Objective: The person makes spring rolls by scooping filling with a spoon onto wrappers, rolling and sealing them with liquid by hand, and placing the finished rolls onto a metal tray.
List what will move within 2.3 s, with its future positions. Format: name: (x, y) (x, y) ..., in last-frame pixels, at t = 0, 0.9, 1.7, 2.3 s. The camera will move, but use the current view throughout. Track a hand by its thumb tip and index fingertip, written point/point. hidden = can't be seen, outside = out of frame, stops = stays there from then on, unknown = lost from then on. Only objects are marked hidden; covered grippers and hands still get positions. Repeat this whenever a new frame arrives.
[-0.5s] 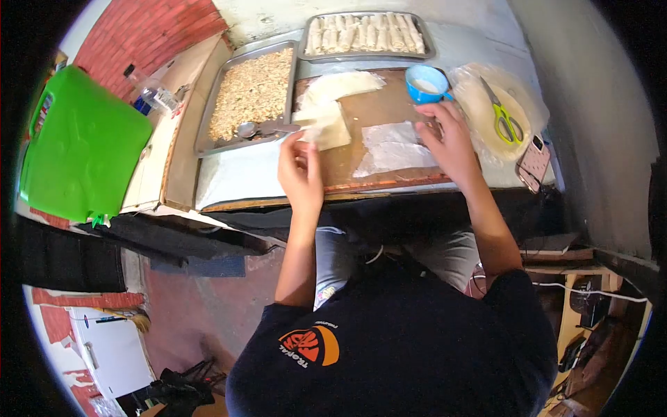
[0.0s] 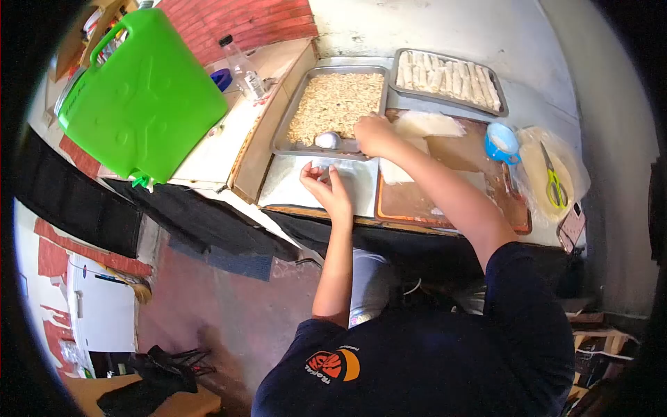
metal spoon: (339, 141) (351, 125) (365, 138) (370, 143)
left hand: (334, 167)/(310, 161) (338, 165)/(310, 155) (339, 166)/(314, 155) (358, 162)/(348, 151)
right hand: (362, 140)/(360, 139) (378, 118)/(372, 117) (392, 121)/(377, 127) (392, 128)/(382, 132)

